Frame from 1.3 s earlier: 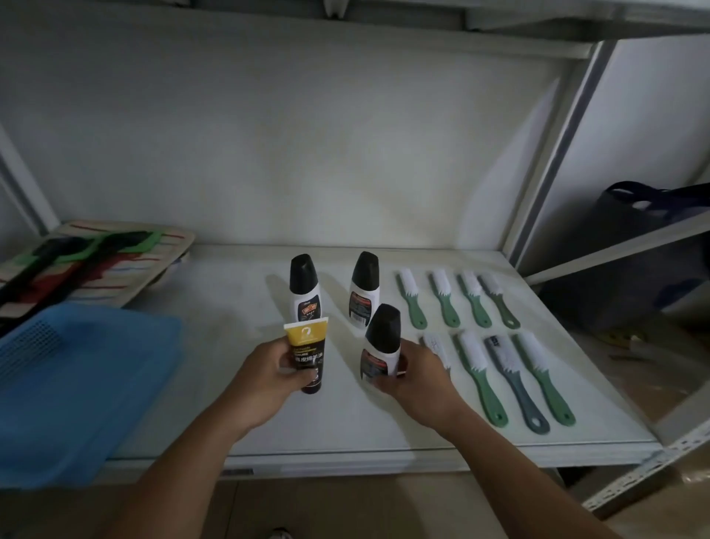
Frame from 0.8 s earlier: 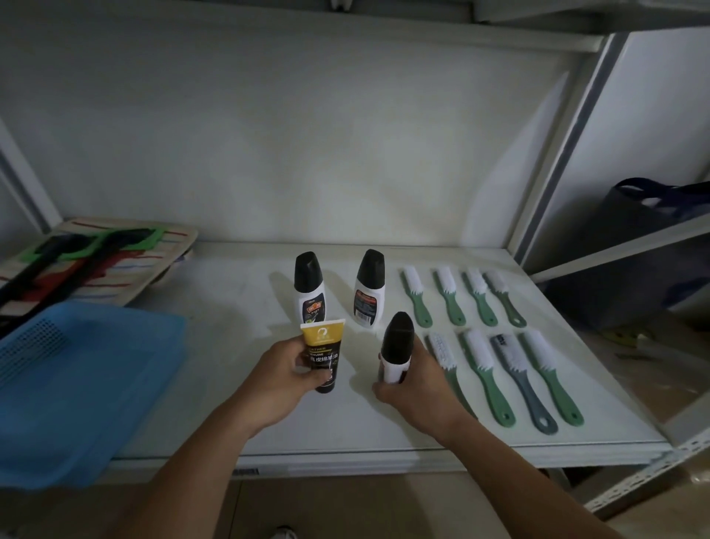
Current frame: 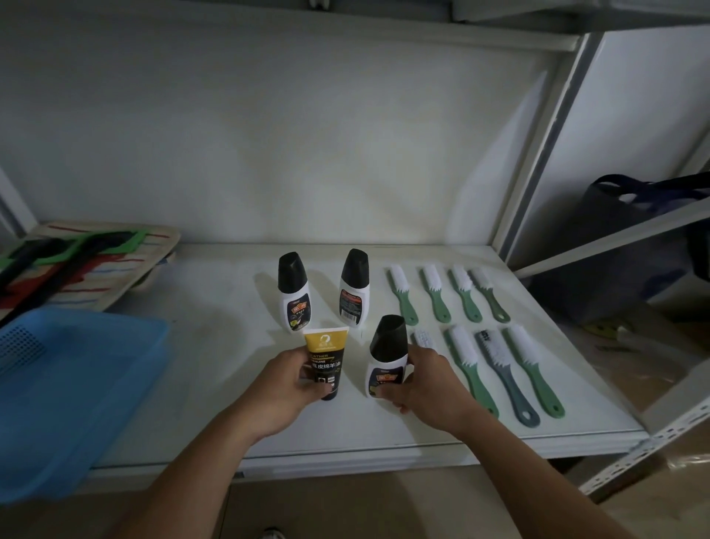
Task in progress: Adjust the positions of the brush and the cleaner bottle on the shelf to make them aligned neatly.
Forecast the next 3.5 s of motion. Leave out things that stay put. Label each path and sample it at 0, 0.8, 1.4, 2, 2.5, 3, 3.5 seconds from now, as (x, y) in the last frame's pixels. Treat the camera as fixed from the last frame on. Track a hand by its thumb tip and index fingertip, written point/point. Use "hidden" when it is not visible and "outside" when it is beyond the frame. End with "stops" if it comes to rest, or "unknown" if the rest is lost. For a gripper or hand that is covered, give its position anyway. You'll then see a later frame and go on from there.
white bottle with black cap: (294, 292) (294, 292) (299, 290) (304, 293) (319, 294) stops
white bottle with black cap: (354, 288) (354, 288) (357, 285) (370, 288) (381, 296) stops
left hand: (331, 386)/(337, 364) (280, 336)/(264, 308) (313, 314)/(305, 299) (313, 324)/(312, 302) (328, 326)/(328, 306) (329, 327)/(330, 305) (329, 334)/(331, 307)
right hand: (379, 391)/(383, 370) (416, 317)/(413, 298) (357, 313)/(353, 297) (371, 324)/(362, 298) (377, 324)/(377, 307) (379, 327)/(374, 311) (380, 331)/(373, 314)

